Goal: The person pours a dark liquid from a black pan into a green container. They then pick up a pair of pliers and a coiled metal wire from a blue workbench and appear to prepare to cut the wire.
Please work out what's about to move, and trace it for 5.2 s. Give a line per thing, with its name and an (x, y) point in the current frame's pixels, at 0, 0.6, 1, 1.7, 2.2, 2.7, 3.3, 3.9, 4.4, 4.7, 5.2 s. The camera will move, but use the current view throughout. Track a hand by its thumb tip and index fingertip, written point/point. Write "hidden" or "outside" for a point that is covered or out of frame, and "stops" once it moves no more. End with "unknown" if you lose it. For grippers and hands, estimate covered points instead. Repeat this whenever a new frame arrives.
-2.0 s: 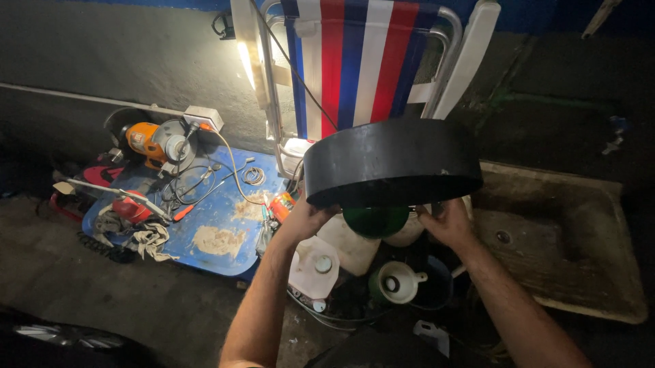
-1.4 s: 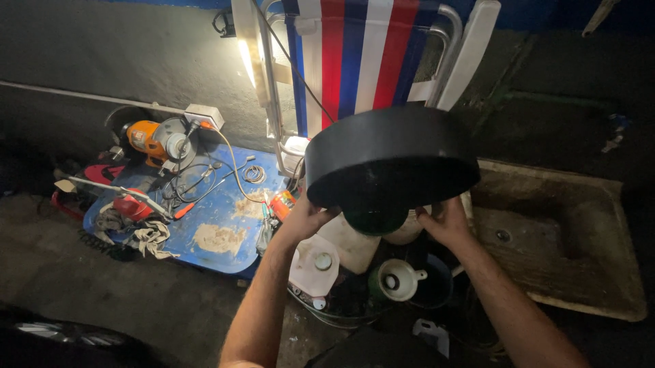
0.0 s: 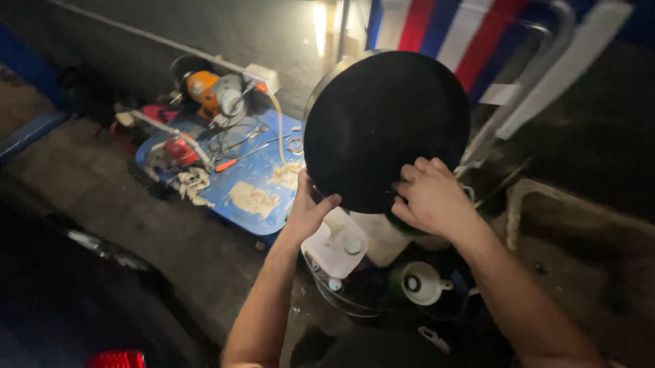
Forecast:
round black pan: (387, 133) (238, 143) (202, 161) (224, 187) (224, 190) (217, 197) (231, 203) (194, 253) (225, 277) (238, 266) (237, 250)
left hand: (337, 199)/(321, 177) (201, 208)/(189, 187) (175, 215)/(168, 198) (195, 224)/(194, 219) (186, 211)/(187, 206) (175, 215)/(179, 212) (193, 227)/(195, 221) (183, 303)/(181, 302) (211, 304)/(221, 308) (223, 287)/(227, 295) (229, 268)/(232, 272)
right hand: (392, 199)/(406, 197) (243, 212)/(260, 207) (205, 225)/(214, 219) (205, 233)/(210, 228) (209, 194)/(217, 185) (297, 148)/(297, 151) (297, 147)/(298, 151) (211, 205)/(214, 212) (237, 286)/(250, 284) (247, 271)/(262, 270) (250, 264)/(260, 262)

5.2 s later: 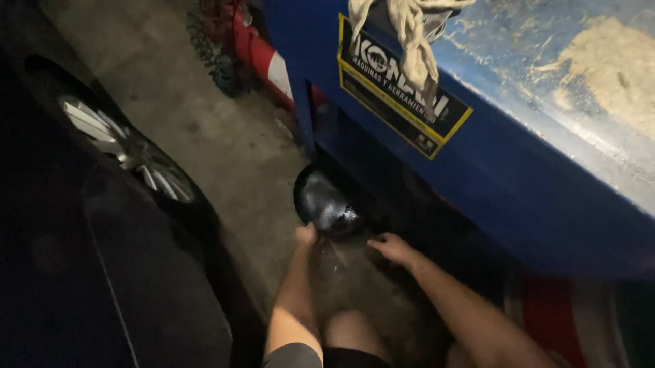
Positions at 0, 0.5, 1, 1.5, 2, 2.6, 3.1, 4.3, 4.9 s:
crumpled beige rag: (409, 31) (409, 31) (409, 31) (422, 6) outside outside outside stops
left hand: (311, 225)/(314, 233) (350, 193)/(345, 195) (349, 204)/(343, 202) outside unknown
right hand: (367, 242)/(378, 241) (376, 233)/(380, 239) (387, 236)/(384, 234) outside outside outside outside outside outside

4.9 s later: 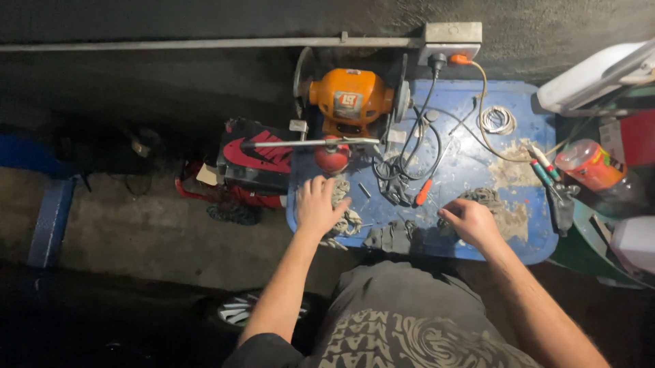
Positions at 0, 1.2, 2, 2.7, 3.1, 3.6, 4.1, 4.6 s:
dark rubber glove: (393, 237) (398, 233) (386, 182) (299, 192) (291, 218) (335, 217) (367, 222) (367, 222)
dark rubber glove: (396, 190) (396, 190) (403, 183) (295, 182) (284, 209) (332, 203) (379, 209) (379, 209)
small metal pin: (365, 190) (365, 190) (365, 190) (365, 190) (348, 194) (369, 195) (426, 208) (443, 209)
left hand: (348, 200)/(332, 184) (379, 236)/(378, 222) (391, 184)/(393, 185) (296, 192)/(289, 184) (286, 218)/(286, 219) (330, 208)/(329, 209) (365, 186)/(352, 180) (354, 171)/(354, 174)
right hand: (441, 211)/(443, 210) (435, 225)/(438, 224) (450, 225)/(452, 223) (370, 204)/(374, 207) (353, 197)/(356, 193) (375, 193)/(376, 198) (427, 215)/(427, 206) (441, 219)/(440, 211)

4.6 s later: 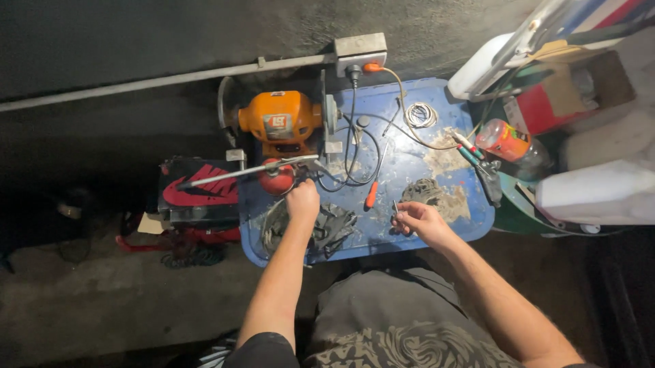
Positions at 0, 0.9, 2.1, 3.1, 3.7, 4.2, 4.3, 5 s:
crumpled beige rag: (421, 196) (424, 198) (285, 221) (290, 217) (287, 222) stops
dark rubber glove: (339, 220) (339, 220) (329, 225) (352, 216) (418, 163) (424, 177) (420, 188) (355, 208)
small metal pin: (395, 208) (440, 201) (313, 211) hidden hidden hidden hidden hidden
left hand: (308, 188)/(309, 190) (419, 211)/(414, 204) (288, 233)/(269, 235) (298, 216)/(290, 215) (326, 232)/(321, 234) (417, 183)/(418, 174) (414, 197)/(414, 184) (420, 126)/(419, 122)
right hand: (398, 217)/(395, 209) (436, 210)/(433, 197) (313, 215)/(317, 213) (372, 175)/(368, 183) (458, 133)/(454, 133) (464, 142)/(464, 142) (470, 141)/(468, 142) (482, 144)/(480, 151)

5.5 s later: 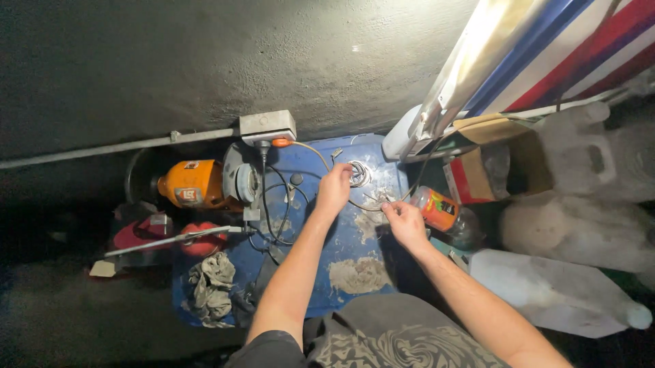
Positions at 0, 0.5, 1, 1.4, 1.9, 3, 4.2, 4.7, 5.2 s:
left hand: (346, 172)/(351, 168) (338, 184)/(337, 187) (327, 195)/(327, 200) (357, 186)/(354, 186) (354, 182)/(349, 189) (338, 170)/(339, 175) (326, 174)/(326, 168) (324, 188)/(319, 188) (311, 228)/(306, 241)
right hand: (385, 204)/(386, 211) (365, 170)/(370, 177) (355, 163)/(364, 161) (373, 170)/(367, 170) (375, 177)/(373, 171) (374, 181)/(377, 179) (356, 181)/(360, 181) (363, 172)/(363, 167) (402, 223)/(406, 225)

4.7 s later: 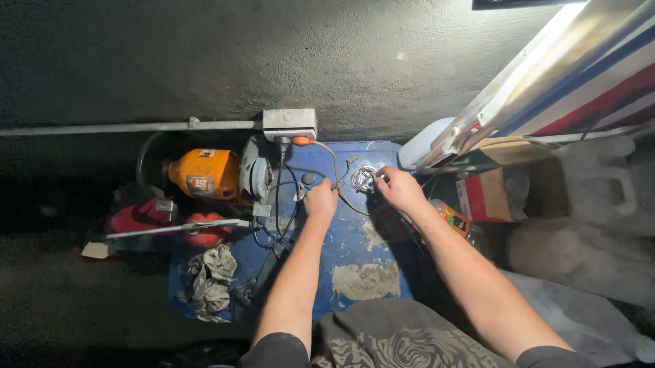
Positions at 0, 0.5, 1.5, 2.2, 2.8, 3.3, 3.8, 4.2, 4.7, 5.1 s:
orange-handled screwdriver: hidden (318, 232) (305, 277) (337, 265) (351, 263) (355, 266) (373, 268) (390, 244) (391, 228) (399, 235)
teal-handled pliers: hidden (408, 219) (398, 209) (369, 236) (376, 244) (364, 255) (391, 240) (407, 206) (409, 194) (413, 198)
left hand: (336, 191)/(331, 191) (323, 230)/(315, 242) (319, 282)/(312, 292) (342, 264)/(347, 277) (352, 262)/(354, 266) (358, 264)/(355, 262) (371, 252)/(371, 256) (361, 191)/(355, 189) (357, 178)/(352, 175) (349, 178)/(349, 186)
right hand: (379, 179)/(379, 175) (411, 234)/(414, 237) (403, 216)/(408, 220) (365, 252)/(359, 247) (366, 239)/(365, 255) (355, 256)/(350, 271) (375, 236)/(369, 250) (386, 210)/(386, 218) (390, 196)/(387, 200) (396, 203)/(394, 206)

